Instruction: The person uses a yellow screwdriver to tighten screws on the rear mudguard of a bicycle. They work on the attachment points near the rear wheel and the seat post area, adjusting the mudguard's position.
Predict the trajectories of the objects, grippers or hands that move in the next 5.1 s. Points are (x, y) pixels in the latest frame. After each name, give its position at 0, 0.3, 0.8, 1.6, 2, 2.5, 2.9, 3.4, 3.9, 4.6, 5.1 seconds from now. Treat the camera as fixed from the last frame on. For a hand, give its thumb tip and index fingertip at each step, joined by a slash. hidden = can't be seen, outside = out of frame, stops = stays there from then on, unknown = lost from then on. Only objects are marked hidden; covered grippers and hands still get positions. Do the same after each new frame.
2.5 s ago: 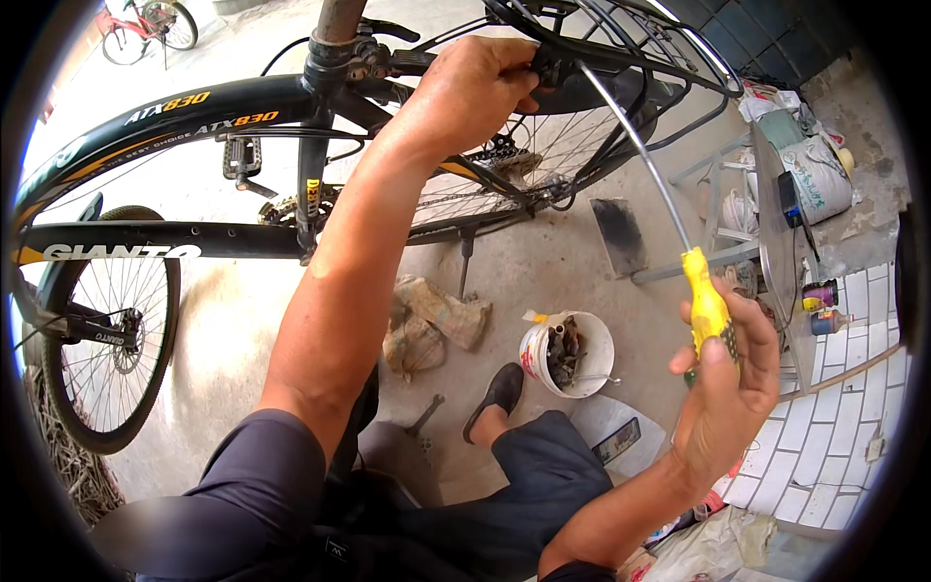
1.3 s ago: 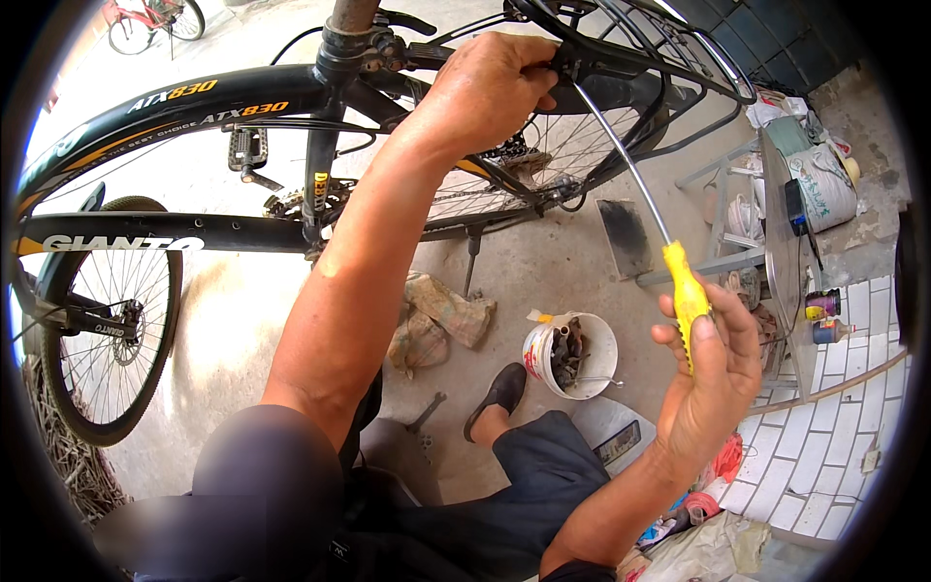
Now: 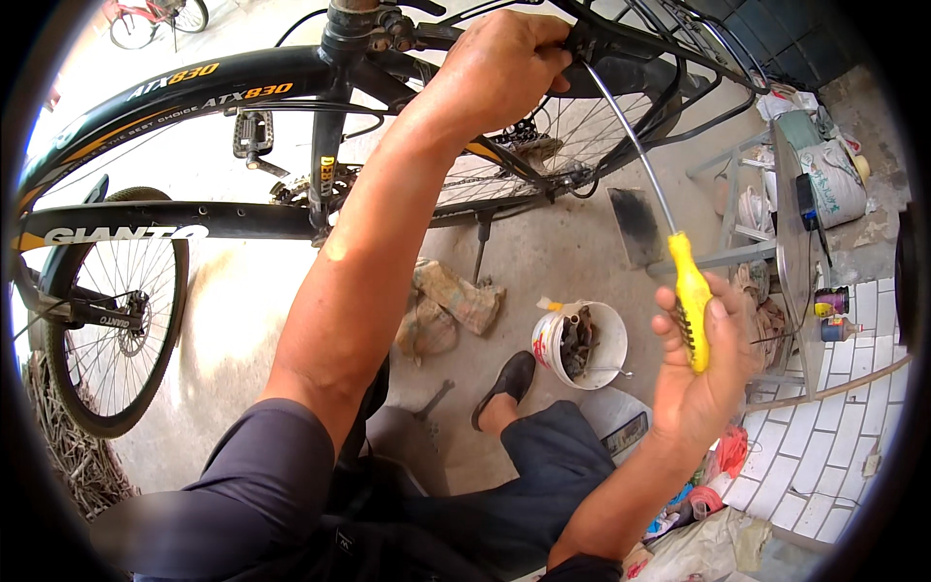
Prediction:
yellow-handled screwdriver: (679, 246) (653, 251) (677, 246) (669, 246) (684, 243) (681, 244) (685, 244) (686, 244) (684, 246) (688, 245) (680, 245)
right hand: (722, 303)/(708, 270) (701, 297)/(657, 284) (744, 304)/(688, 277) (690, 312)/(689, 272) (712, 306)/(710, 269) (691, 308)/(720, 269) (736, 298)/(706, 272) (698, 315)/(734, 285) (701, 305)/(718, 285) (713, 307)/(719, 283) (725, 297)/(724, 272)

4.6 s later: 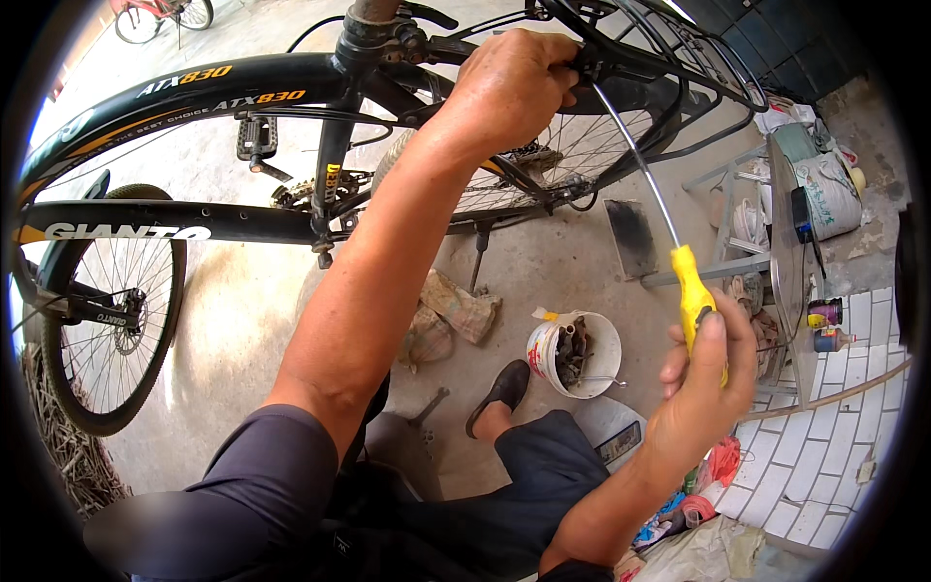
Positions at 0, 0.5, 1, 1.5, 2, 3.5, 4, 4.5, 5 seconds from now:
yellow-handled screwdriver: (684, 259) (676, 258) (685, 257) (690, 255) (678, 244) (690, 246) (701, 234) (707, 240) (706, 240)
right hand: (707, 318)/(713, 295) (719, 309)/(718, 285) (735, 320)/(735, 287) (711, 321)/(754, 294) (695, 309)/(739, 282) (724, 312)/(746, 280) (730, 303)/(768, 287) (749, 311)/(765, 296) (741, 307)/(758, 295)

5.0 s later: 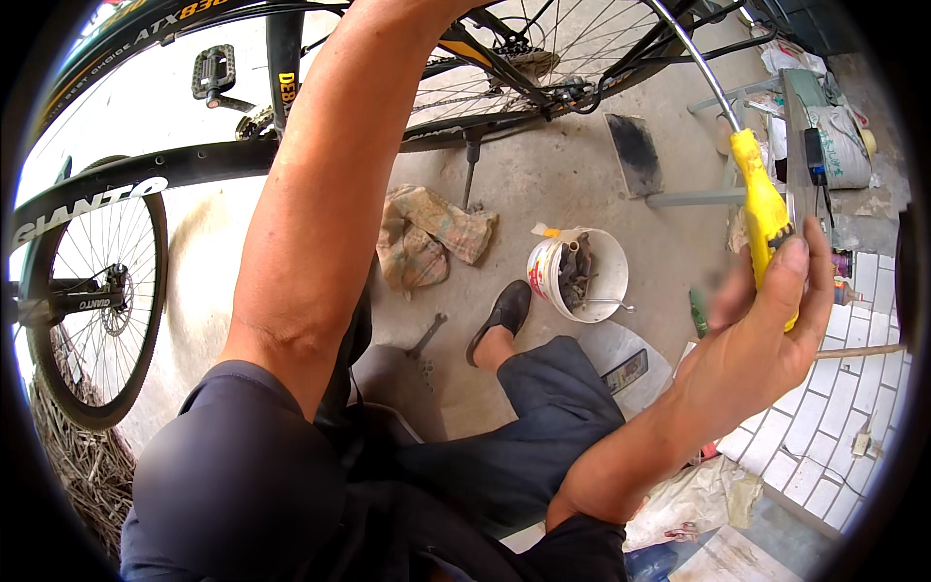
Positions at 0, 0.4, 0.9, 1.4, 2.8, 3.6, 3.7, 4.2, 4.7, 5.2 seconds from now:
yellow-handled screwdriver: (745, 147) (746, 157) (731, 159) (738, 160) (736, 161) (737, 155) (735, 158) (732, 146) (717, 150) (712, 138)
right hand: (790, 233)/(800, 224) (800, 244)/(806, 228) (771, 261)/(800, 233) (776, 268)/(814, 249) (766, 276)/(810, 270) (762, 273)/(815, 263) (766, 273)/(813, 262) (752, 268)/(812, 241) (758, 270)/(744, 248) (711, 262)/(763, 238)

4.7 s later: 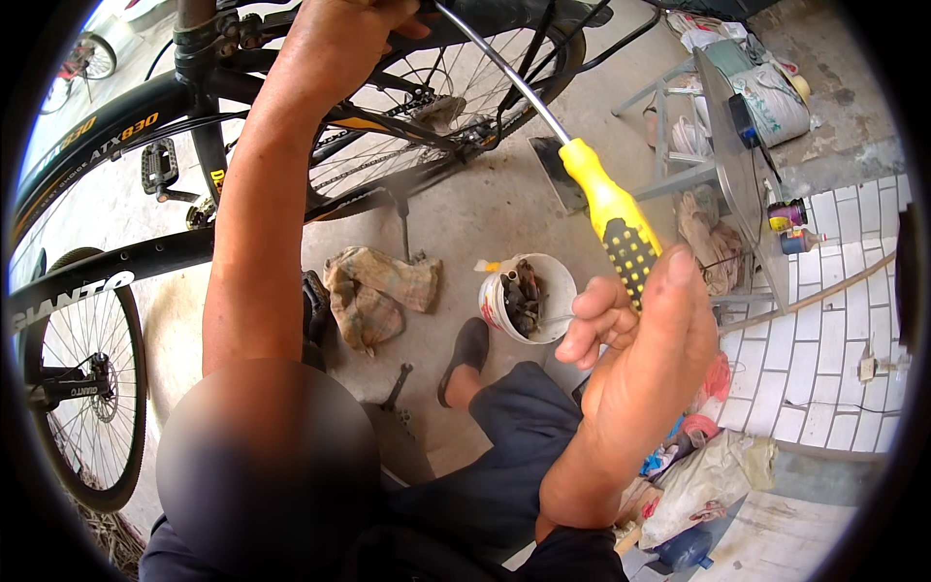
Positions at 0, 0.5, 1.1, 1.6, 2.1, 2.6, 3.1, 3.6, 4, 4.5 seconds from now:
yellow-handled screwdriver: (579, 159) (567, 151) (564, 160) (567, 149) (560, 155) (547, 169) (548, 165) (563, 179) stops
left hand: (407, 7)/(423, 16) (390, 5)/(413, 4) (383, 7)/outside (389, 4)/(411, 4) (402, 1)/(416, 14) (397, 1)/(404, 17) (405, 2)/(410, 17) (410, 7)/outside stops
right hand: (643, 261)/(636, 241) (600, 266)/(654, 226) (652, 246)/(598, 241) (609, 271)/(657, 223) (589, 282)/(657, 227) (630, 258)/(598, 228) (571, 300)/(623, 239) (604, 274)/(606, 245) (603, 271)/(605, 233) (575, 279)/(613, 242)

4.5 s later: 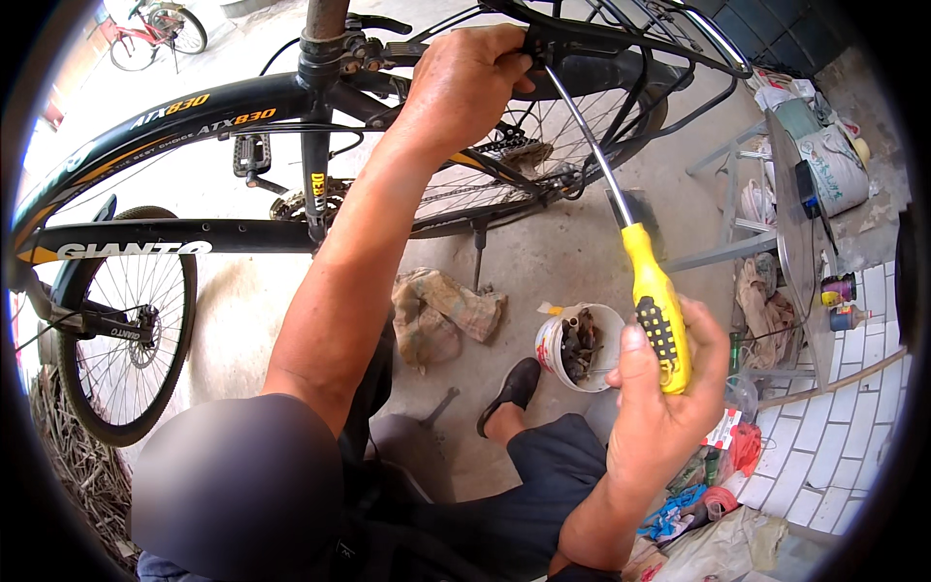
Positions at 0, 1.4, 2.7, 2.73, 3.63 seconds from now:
yellow-handled screwdriver: (636, 240) (639, 241) (650, 228) stops
left hand: (523, 60)/(531, 49) (524, 55)/(522, 65) (533, 47)/(539, 53) (533, 46)/(540, 52) (534, 42)/(544, 41)
right hand: (637, 330)/(673, 302) (698, 308)/(647, 288) (697, 299)/(664, 273) (694, 299)/(669, 272) (700, 289)/(676, 262)

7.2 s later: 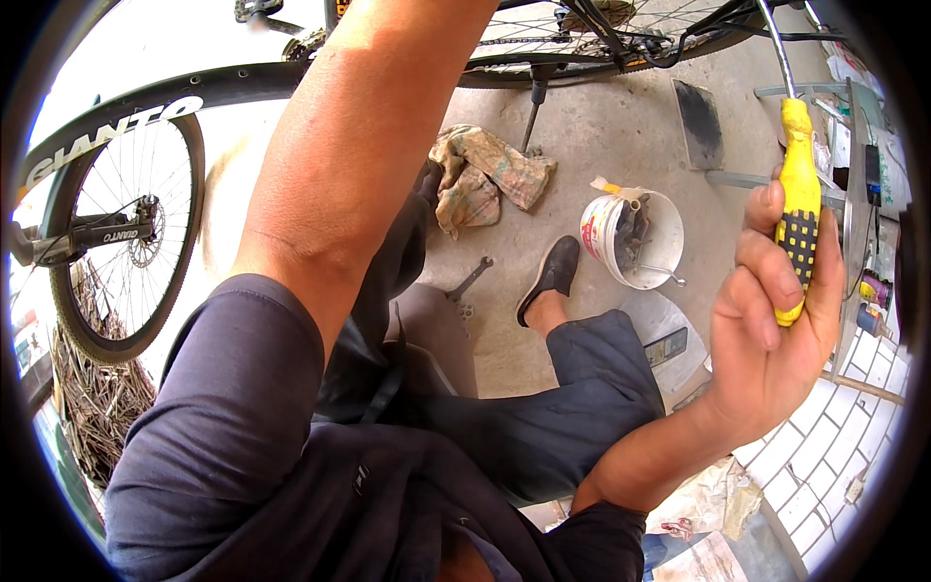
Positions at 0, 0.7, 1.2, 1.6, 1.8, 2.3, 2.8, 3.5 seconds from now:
yellow-handled screwdriver: (796, 116) (800, 119) (806, 119) (800, 121) (801, 122) (797, 117) (800, 135) (778, 134)
right hand: (829, 227)/(781, 161) (813, 216)/(802, 180) (797, 220)/(831, 196) (823, 220)/(802, 179) (829, 220)/(802, 174) (792, 203)/(819, 182) (840, 242)/(809, 185) (799, 230)/(778, 180)

